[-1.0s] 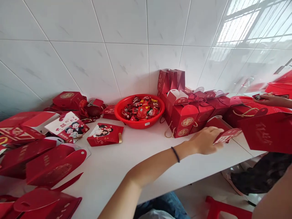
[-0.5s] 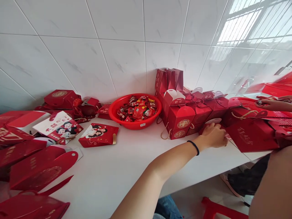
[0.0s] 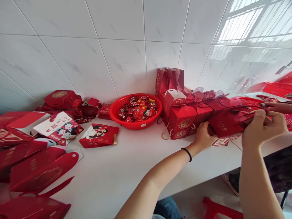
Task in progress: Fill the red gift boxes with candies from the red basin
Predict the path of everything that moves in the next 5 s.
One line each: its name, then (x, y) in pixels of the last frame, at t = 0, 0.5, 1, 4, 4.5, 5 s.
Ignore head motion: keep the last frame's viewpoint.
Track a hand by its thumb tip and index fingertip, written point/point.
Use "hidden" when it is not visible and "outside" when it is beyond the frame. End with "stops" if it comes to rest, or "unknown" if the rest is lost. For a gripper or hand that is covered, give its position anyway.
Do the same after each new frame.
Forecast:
large red gift box with gold lettering: (229, 122) (229, 121) (225, 123) (219, 113) stops
red gift box with white double-happiness label: (219, 132) (220, 138) (221, 138) (214, 134) stops
small red gift box with gold emblem: (42, 169) (42, 169) (42, 169) (148, 142) (139, 144) (138, 144)
right hand: (262, 112)/(264, 116) (256, 108)/(258, 112) (241, 110)/(243, 113) (158, 126)/(155, 129) (143, 146)/(143, 131) (139, 147)/(142, 136)

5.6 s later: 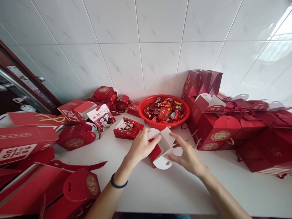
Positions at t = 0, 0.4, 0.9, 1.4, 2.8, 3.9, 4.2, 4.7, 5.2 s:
small red gift box with gold emblem: (161, 150) (158, 147) (161, 143) stops
large orange-red snack packet: (164, 113) (164, 113) (164, 113) hidden (169, 114) (168, 111) (166, 112) (167, 111) (169, 110)
left hand: (158, 137)/(152, 132) (147, 148)/(152, 131) (148, 137)/(151, 125) (153, 118)/(156, 116) (161, 127)/(161, 127) (161, 108)/(162, 109) (161, 108)/(162, 106) (159, 107)/(162, 107) (158, 111)/(158, 112)
right hand: (165, 155)/(168, 134) (167, 150)/(170, 134) (177, 130)/(176, 125) (161, 124)/(160, 110) (169, 103)/(171, 102) (172, 104)/(172, 103) (169, 104)/(168, 103) (168, 105)/(171, 102) (169, 104)/(172, 103)

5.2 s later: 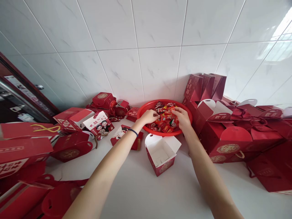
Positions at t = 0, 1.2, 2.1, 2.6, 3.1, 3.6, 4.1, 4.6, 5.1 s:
large orange-red snack packet: (170, 117) (171, 113) (167, 111) (170, 109) (169, 110) (170, 109) (164, 118) (157, 126) (157, 125)
red and white candy packet: hidden hidden hidden hidden (154, 112) (149, 116) (150, 146) (141, 148) (144, 147)
small dark red wrapped candy: hidden hidden hidden hidden hidden hidden hidden (157, 152) (162, 160)
left hand: (158, 118)/(159, 119) (160, 108)/(162, 106) (158, 110)/(163, 111) (154, 120)/(155, 118) (153, 112)/(153, 113) (147, 113)/(151, 114) (156, 139)/(161, 134) (149, 141)/(151, 139) (150, 140)/(153, 138)
right hand: (170, 110)/(173, 109) (173, 106)/(175, 108) (170, 106)/(170, 108) (171, 110)/(175, 109) (171, 109)/(175, 109) (172, 105)/(173, 107) (168, 110)/(168, 112) (160, 116)/(162, 116) (162, 115)/(161, 115)

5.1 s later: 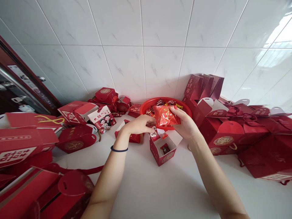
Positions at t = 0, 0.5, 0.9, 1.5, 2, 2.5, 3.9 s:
small red gift box with gold emblem: (163, 148) (163, 148) (163, 148) (163, 148) (163, 148) (163, 151) (168, 154)
large orange-red snack packet: (166, 116) (185, 108) (178, 118) (167, 137) (164, 150) (164, 150) hidden
red and white candy packet: (155, 134) (163, 144) (163, 144) hidden hidden hidden hidden
left hand: (155, 132)/(157, 131) (160, 135)/(165, 132) (166, 114)/(167, 111) (161, 117)/(161, 115) (154, 129)/(151, 133) (151, 152)/(156, 141) (169, 155)/(165, 146)
right hand: (168, 108)/(166, 109) (189, 99)/(189, 105) (177, 110)/(177, 115) (167, 134)/(164, 129) (174, 134)/(179, 131) (176, 152)/(173, 138) (174, 143)/(175, 137)

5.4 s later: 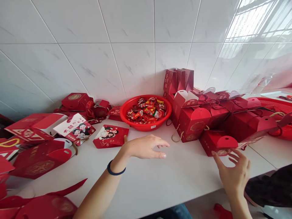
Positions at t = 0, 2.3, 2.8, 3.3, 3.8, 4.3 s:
red gift box with red rope handles: (36, 127) (47, 104) (149, 140) (147, 148) (143, 151) (144, 147)
left hand: (165, 158)/(169, 148) (40, 82)/(30, 90) (149, 125)/(142, 131) (138, 133)/(135, 137) (136, 139)/(132, 141) (135, 134)/(127, 138)
right hand: (214, 150)/(230, 145) (174, 145)/(175, 148) (157, 128)/(156, 122) (156, 160)/(149, 128) (154, 157)/(149, 133) (156, 150)/(151, 129)

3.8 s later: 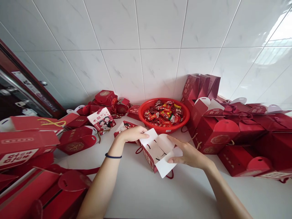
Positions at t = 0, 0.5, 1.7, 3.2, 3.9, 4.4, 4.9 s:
white and green candy packet: hidden hidden hidden (172, 116) (172, 117) (168, 106) (175, 102)
left hand: (152, 139)/(148, 140) (151, 134)/(143, 136) (158, 124)/(158, 116) (163, 110)/(163, 113) (171, 118)/(168, 118) (165, 104)/(164, 106) (166, 124)/(169, 122)
right hand: (167, 161)/(165, 135) (171, 154)/(167, 132) (167, 112)/(169, 111) (172, 106)/(175, 108) (181, 103)/(182, 104) (175, 103)/(176, 103) (179, 103)/(180, 104)

